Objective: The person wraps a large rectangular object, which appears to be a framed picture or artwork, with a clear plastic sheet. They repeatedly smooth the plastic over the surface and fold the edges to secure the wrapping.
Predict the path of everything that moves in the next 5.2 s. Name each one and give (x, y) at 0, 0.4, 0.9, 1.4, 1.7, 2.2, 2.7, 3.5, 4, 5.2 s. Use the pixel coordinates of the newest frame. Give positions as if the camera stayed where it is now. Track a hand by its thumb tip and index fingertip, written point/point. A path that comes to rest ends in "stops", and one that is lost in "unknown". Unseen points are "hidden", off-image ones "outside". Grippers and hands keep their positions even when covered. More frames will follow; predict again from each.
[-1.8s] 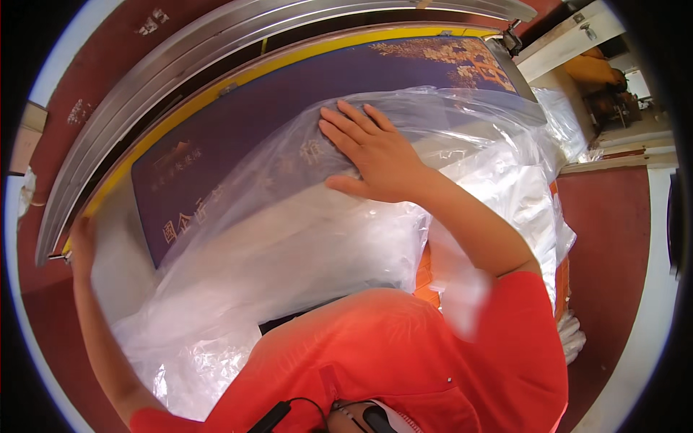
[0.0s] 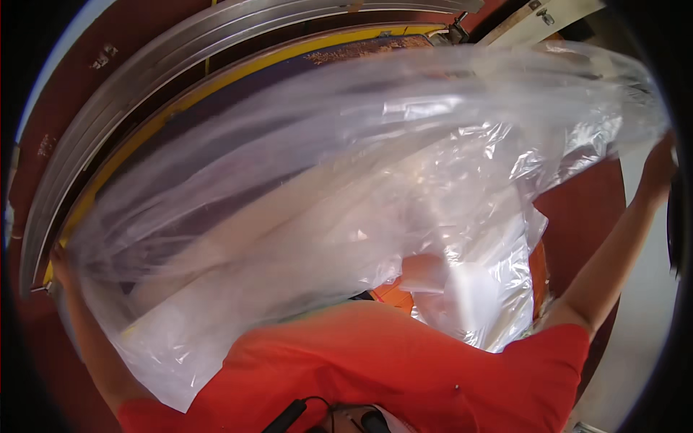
large clear plastic sheet: (336, 184) (294, 195) (229, 235) (175, 299) (187, 303) (142, 315) (203, 275) (256, 235) (258, 258) (223, 209)
left hand: (53, 263)/(50, 265) (65, 323)/(58, 321) (62, 313)/(58, 312) (59, 296)/(62, 301) (59, 300)/(67, 302) (58, 288)/(62, 288) (63, 296)/(60, 297) (66, 333)/(65, 334) (78, 400)/(78, 386) (45, 274)/(49, 271)
right hand: (618, 110)/(629, 107) (478, 122)/(491, 108) (425, 77)/(422, 61) (279, 60)/(278, 43) (107, 356)/(93, 340) (237, 357)/(225, 329) unknown

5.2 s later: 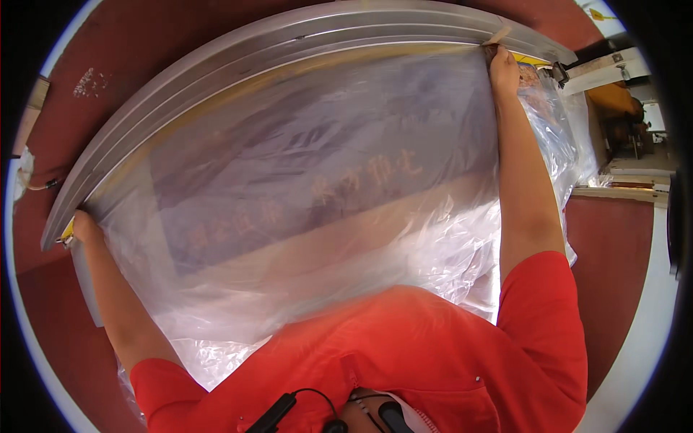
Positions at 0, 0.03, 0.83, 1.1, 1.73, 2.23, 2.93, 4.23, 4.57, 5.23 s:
large clear plastic sheet: (319, 189) (319, 190) (333, 215) (378, 224) (314, 242) (293, 254) (286, 205) (307, 290) (301, 343) (313, 333)
left hand: (75, 212)/(80, 209) (75, 212)/(79, 208) (115, 167)/(118, 158) (374, 107)/(358, 120) (124, 255)/(123, 271) (106, 293)/(111, 293) (99, 166)/(104, 180) (217, 351)/(217, 352) (246, 287)/(231, 268) (90, 355)/(93, 358)
right hand: (501, 47)/(499, 50) (501, 46)/(498, 50) (403, 86)/(403, 90) (414, 82)/(418, 80) (402, 130)/(421, 84) (422, 61)/(435, 59) (445, 36)/(447, 51) (298, 191)/(306, 193) (256, 290)/(271, 280) (569, 183)/(562, 174)

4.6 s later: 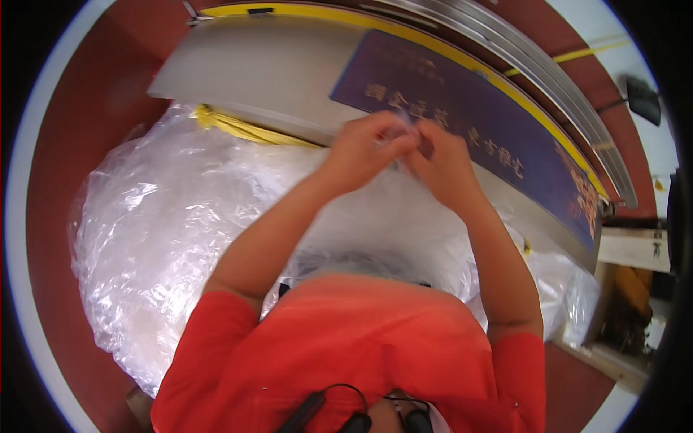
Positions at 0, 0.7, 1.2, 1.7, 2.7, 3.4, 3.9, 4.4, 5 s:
large clear plastic sheet: (379, 222) (404, 215) (470, 197) (505, 202) (471, 235) (478, 225) (451, 222) (505, 246) (500, 237)
left hand: (392, 140)/(387, 123) (106, 112)/(104, 119) (243, 37)/(238, 31) (249, 42)/(243, 31) (237, 43)/(230, 34) (230, 42)/(227, 31) unknown
right hand: (410, 142)/(418, 149) (582, 280)/(579, 273) (582, 262)/(591, 257) (601, 255)/(602, 253) (500, 310)/(503, 305) (501, 298)/(505, 291) (496, 341)/(498, 341) (514, 312)/(510, 309) (502, 354)/(500, 349)

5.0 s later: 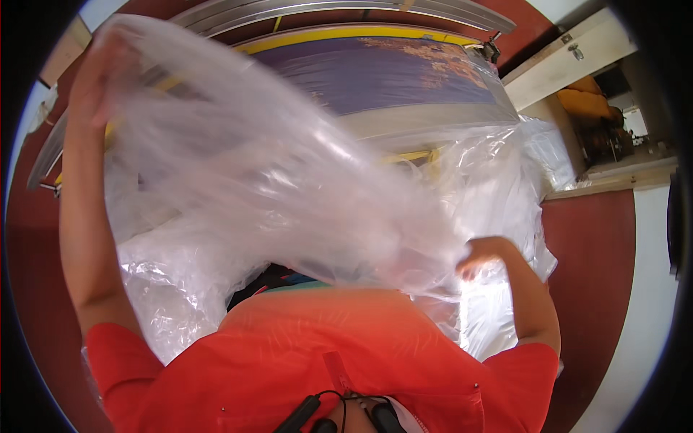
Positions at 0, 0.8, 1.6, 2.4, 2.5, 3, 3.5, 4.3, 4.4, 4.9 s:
large clear plastic sheet: (314, 184) (286, 181) (233, 194) (223, 186) (221, 188) (231, 191) (257, 185) (252, 180) (252, 180) (258, 153)
left hand: (126, 50)/(147, 42) (90, 158)/(95, 152) (121, 173)/(106, 159) (115, 156)/(108, 158) (108, 155)/(102, 158) (81, 190)/(81, 189) (79, 204)/(78, 209) (62, 224)/(65, 223) (72, 196)/(77, 200) (89, 145)/(90, 159)
right hand: (472, 267)/(471, 262) (379, 108)/(378, 88) unknown

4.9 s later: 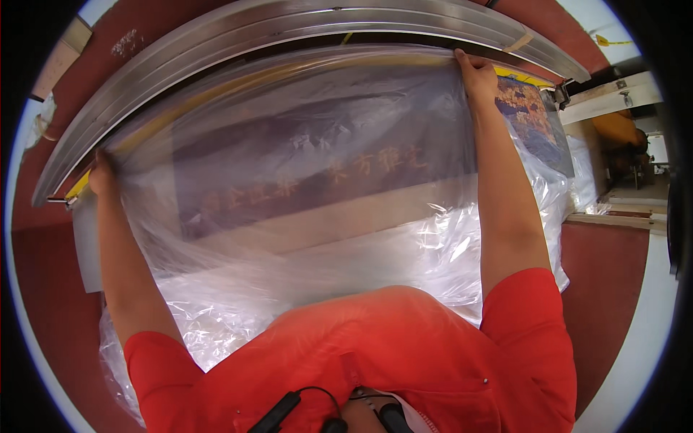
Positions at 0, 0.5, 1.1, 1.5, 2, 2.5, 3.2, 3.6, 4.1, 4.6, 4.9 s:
large clear plastic sheet: (314, 184) (306, 190) (316, 215) (383, 230) (308, 237) (269, 258) (333, 214) (326, 219) (325, 231) (322, 236) (314, 192)
left hand: (96, 158)/(98, 172) (93, 161)/(102, 165) (120, 151)/(119, 140) (280, 161)/(273, 166) (114, 232)/(113, 240) (119, 213)/(115, 221) (114, 224)/(112, 230) (115, 224)/(114, 231) (114, 248)/(115, 255) (78, 260)/(83, 255) (91, 179)/(96, 183)
right hand: (458, 51)/(465, 61) (472, 55)/(470, 63) (374, 85)/(372, 87) (452, 102)/(468, 91) (410, 151)/(424, 123) (193, 201)/(205, 190) (462, 140)/(479, 98) (432, 142)/(450, 100) (447, 130)/(463, 104) (468, 85)/(473, 90) (476, 70)/(478, 78)

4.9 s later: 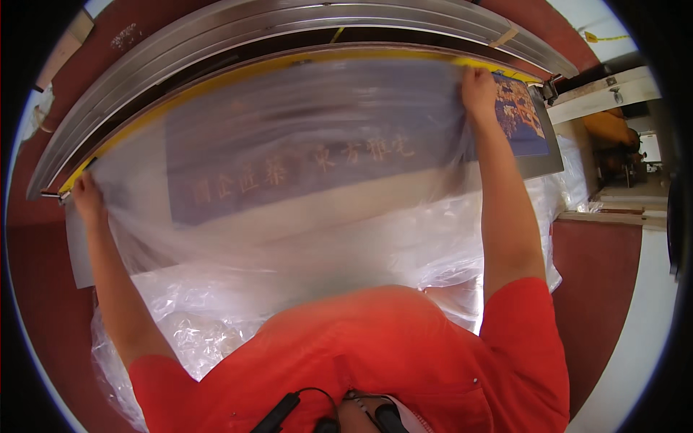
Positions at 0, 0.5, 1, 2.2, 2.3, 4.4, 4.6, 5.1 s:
large clear plastic sheet: (303, 184) (299, 178) (274, 184) (319, 197) (326, 247) (380, 277) (380, 188) (342, 206)
left hand: (85, 172)/(90, 176) (85, 159)/(95, 157) (91, 154)/(102, 160) unknown
right hand: (463, 67)/(466, 75) (465, 53)/(458, 62) (459, 48)/(449, 58) (616, 135)/(628, 120) (549, 148)/(560, 120) (603, 245)/(600, 240) (626, 198)/(640, 174) (503, 105)/(507, 86)

